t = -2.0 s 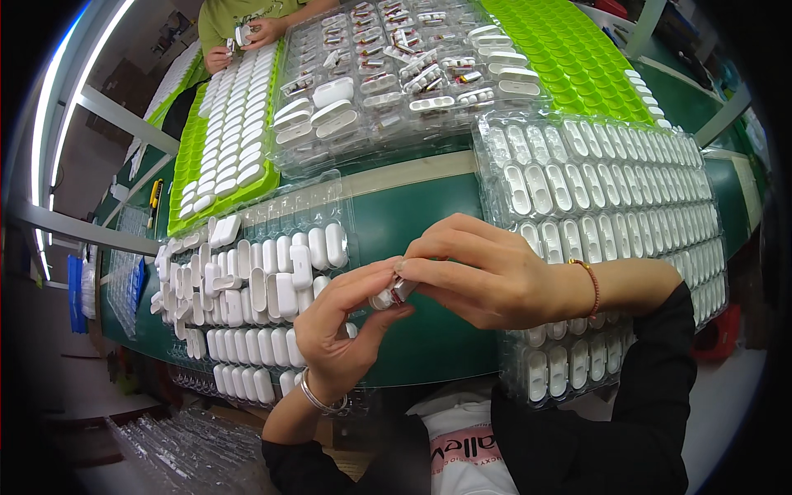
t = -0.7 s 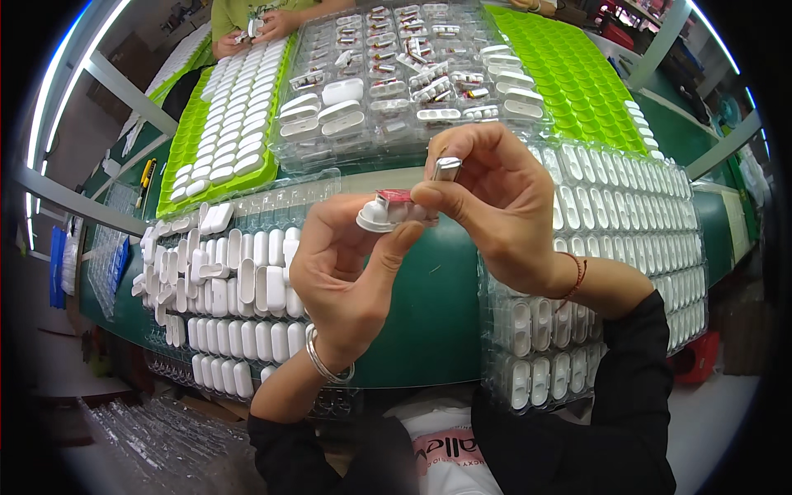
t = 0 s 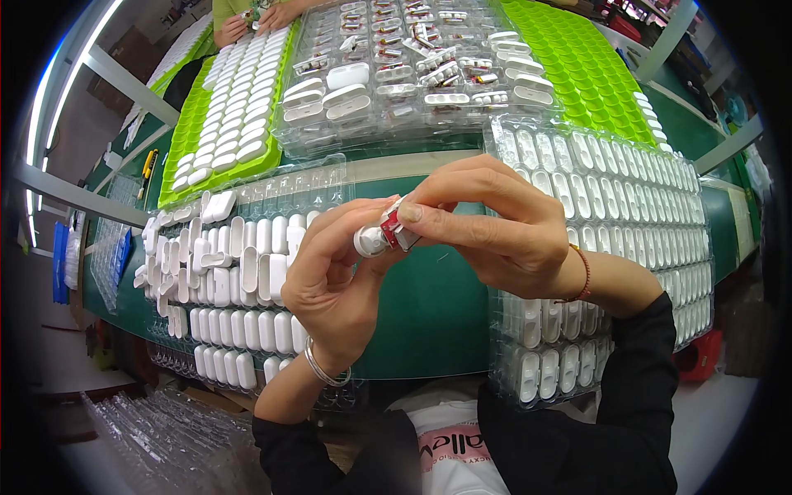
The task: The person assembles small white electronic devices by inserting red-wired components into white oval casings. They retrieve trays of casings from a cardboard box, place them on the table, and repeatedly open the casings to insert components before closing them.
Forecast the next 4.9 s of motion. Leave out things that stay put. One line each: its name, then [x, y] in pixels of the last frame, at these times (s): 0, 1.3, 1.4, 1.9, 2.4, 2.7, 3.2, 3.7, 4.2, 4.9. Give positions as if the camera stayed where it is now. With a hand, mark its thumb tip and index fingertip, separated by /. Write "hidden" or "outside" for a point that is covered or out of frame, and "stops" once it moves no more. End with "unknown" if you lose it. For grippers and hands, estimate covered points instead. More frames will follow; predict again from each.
white earbud case insert with red circuit board: [384, 234] [382, 256] [379, 256] [398, 245] [348, 128] [340, 79] [331, 23] stops
white earbud case insert with red circuit board: hidden hidden hidden hidden hidden hidden hidden [459, 131] [478, 210] [453, 144]
left hand: [399, 246]/[379, 206] [394, 266]/[377, 228] [392, 265]/[372, 225] [400, 260]/[395, 227] [350, 130]/[340, 115] [306, 38]/[287, 41] [342, 41]/[333, 46] [420, 165]/[414, 139] [428, 203]/[441, 197] [411, 149]/[424, 156]
right hand: [431, 230]/[400, 213] [422, 249]/[402, 237] [420, 251]/[400, 238] [438, 256]/[419, 237] [427, 202]/[416, 154] [449, 215]/[441, 185] [465, 205]/[461, 187] [465, 173]/[470, 139] [480, 223]/[468, 205] [470, 184]/[461, 145]

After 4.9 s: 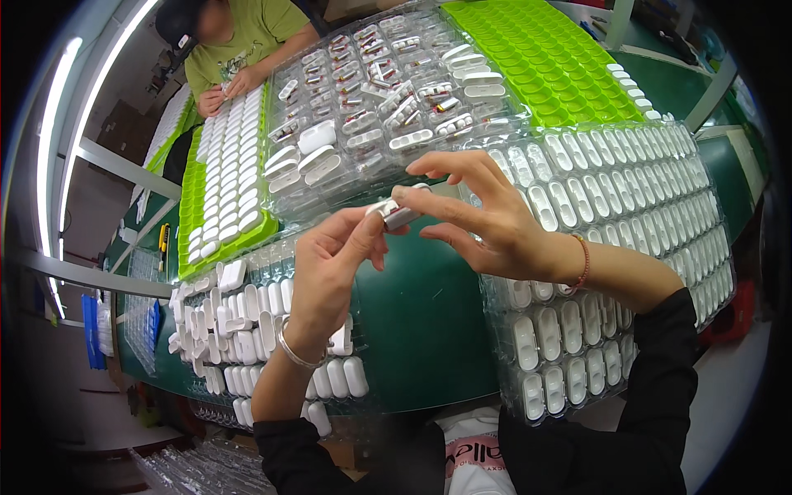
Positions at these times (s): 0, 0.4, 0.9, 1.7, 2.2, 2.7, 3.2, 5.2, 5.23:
white earbud case insert with red circuit board: [397, 208] hidden hidden [288, 119] stops
white earbud case insert with red circuit board: hidden hidden hidden [419, 171] [423, 186] [423, 206] [407, 247] [435, 292] [435, 290]
left hand: [371, 212]/[390, 211] [282, 101]/[274, 104] [351, 132]/[350, 122] [415, 183]/[413, 153] outside outside [417, 265]/[405, 236] [445, 306]/[422, 280] [440, 305]/[419, 277]
right hand: [437, 229]/[412, 201] [431, 247]/[413, 224] [435, 245]/[419, 228] [435, 178]/[410, 180] [432, 183]/[410, 180] [428, 230]/[420, 200] [430, 265]/[413, 232] [441, 307]/[448, 273] [441, 302]/[443, 269]

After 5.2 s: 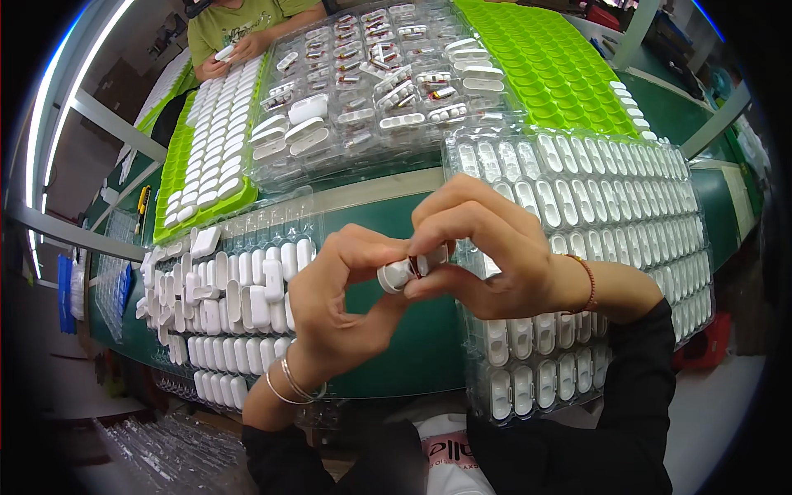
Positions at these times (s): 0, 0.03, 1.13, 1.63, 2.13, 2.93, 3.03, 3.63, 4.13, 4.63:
white earbud case insert with red circuit board: [408, 269] [408, 266] [377, 253] [377, 259] [374, 266] [373, 253] [368, 229] hidden hidden hidden
left hand: [417, 286]/[396, 254] [412, 285]/[393, 252] [387, 270]/[364, 236] [388, 274]/[366, 242] [387, 278]/[364, 244] [383, 261]/[379, 228] [377, 228]/[374, 197] [331, 85]/[334, 81] [350, 82]/[353, 79] [405, 151]/[391, 128]
right hand: [413, 284]/[424, 247] [413, 280]/[419, 243] [402, 243]/[399, 201] [414, 251]/[392, 232] [417, 259]/[387, 246] [414, 258]/[399, 240] [417, 241]/[397, 215] [408, 236]/[398, 215] [406, 247]/[396, 236] [412, 189]/[419, 139]

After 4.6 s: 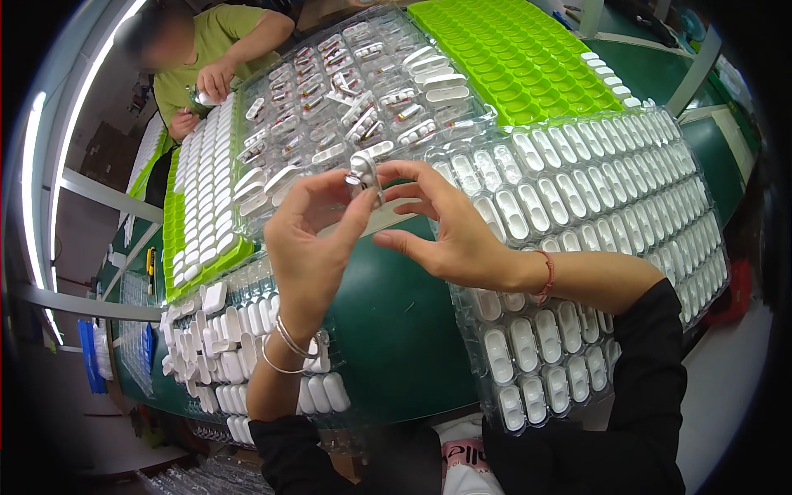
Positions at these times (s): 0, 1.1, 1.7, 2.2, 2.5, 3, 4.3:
white earbud case insert with red circuit board: [364, 177] [374, 288] [363, 283] [364, 297] [365, 304] [365, 315] [376, 311]
left hand: [367, 196]/[350, 175] [380, 305]/[366, 283] [373, 299]/[356, 270] [370, 309]/[357, 289] [377, 320]/[360, 297] [382, 336]/[365, 312] [390, 325]/[372, 303]
right hand: [382, 232]/[379, 179] [389, 294]/[382, 275] [384, 294]/[371, 268] [382, 310]/[364, 282] [386, 313]/[373, 291] [385, 329]/[378, 303] [395, 311]/[382, 297]

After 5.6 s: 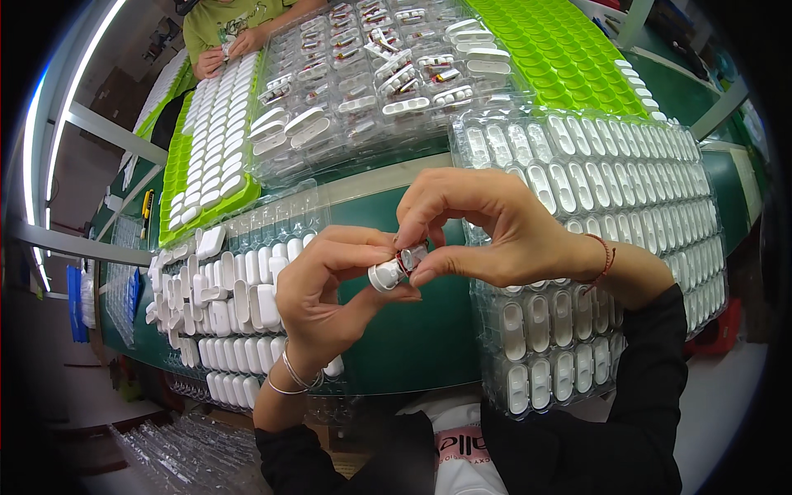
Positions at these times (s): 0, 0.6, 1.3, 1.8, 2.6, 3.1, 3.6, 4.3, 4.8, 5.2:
white earbud case insert with red circuit board: [396, 269] [406, 265] [382, 243] [381, 265] [384, 272] [386, 285] [391, 261] [276, 80] hidden hidden
left hand: [404, 287]/[386, 254] [425, 283]/[395, 256] [403, 266]/[370, 236] unknown
right hand: [424, 282]/[405, 251] [425, 265]/[430, 245] [418, 232]/[409, 203] [424, 260]/[402, 248] [424, 261]/[411, 259] [416, 280]/[410, 269] [411, 279]/[399, 242] [415, 246]/[396, 215] [410, 261]/[402, 242] [408, 266]/[407, 255]

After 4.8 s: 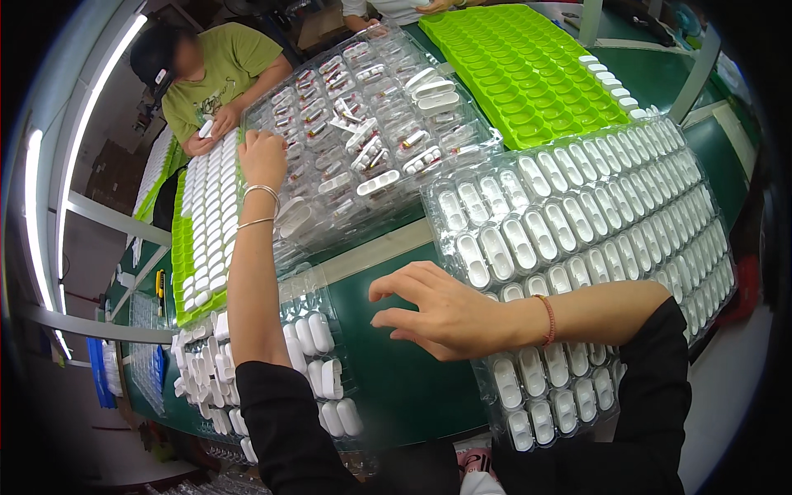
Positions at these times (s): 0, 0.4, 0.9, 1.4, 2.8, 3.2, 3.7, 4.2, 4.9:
white earbud case insert with red circuit board: hidden hidden [303, 152] [360, 327] [260, 177] [246, 173] [254, 188] stops
white earbud case insert with red circuit board: [377, 182] [377, 182] [377, 182] [377, 182] [377, 182] [377, 182] [371, 171] [343, 286] [364, 347]
left hand: [278, 152]/[280, 149] [281, 148]/[282, 148] [294, 167]/[298, 151] [369, 322]/[362, 306] [268, 182]/[259, 174] [245, 169]/[243, 164] [355, 177]/[357, 168] [340, 292]/[346, 268] [369, 354]/[352, 324]
right hand: [400, 337]/[388, 325] [399, 340]/[396, 333] [394, 315]/[383, 298] [394, 322]/[377, 300] [403, 318]/[384, 295] [396, 330]/[385, 313] [397, 332]/[387, 322] [380, 304]/[369, 276] [396, 345]/[373, 331]

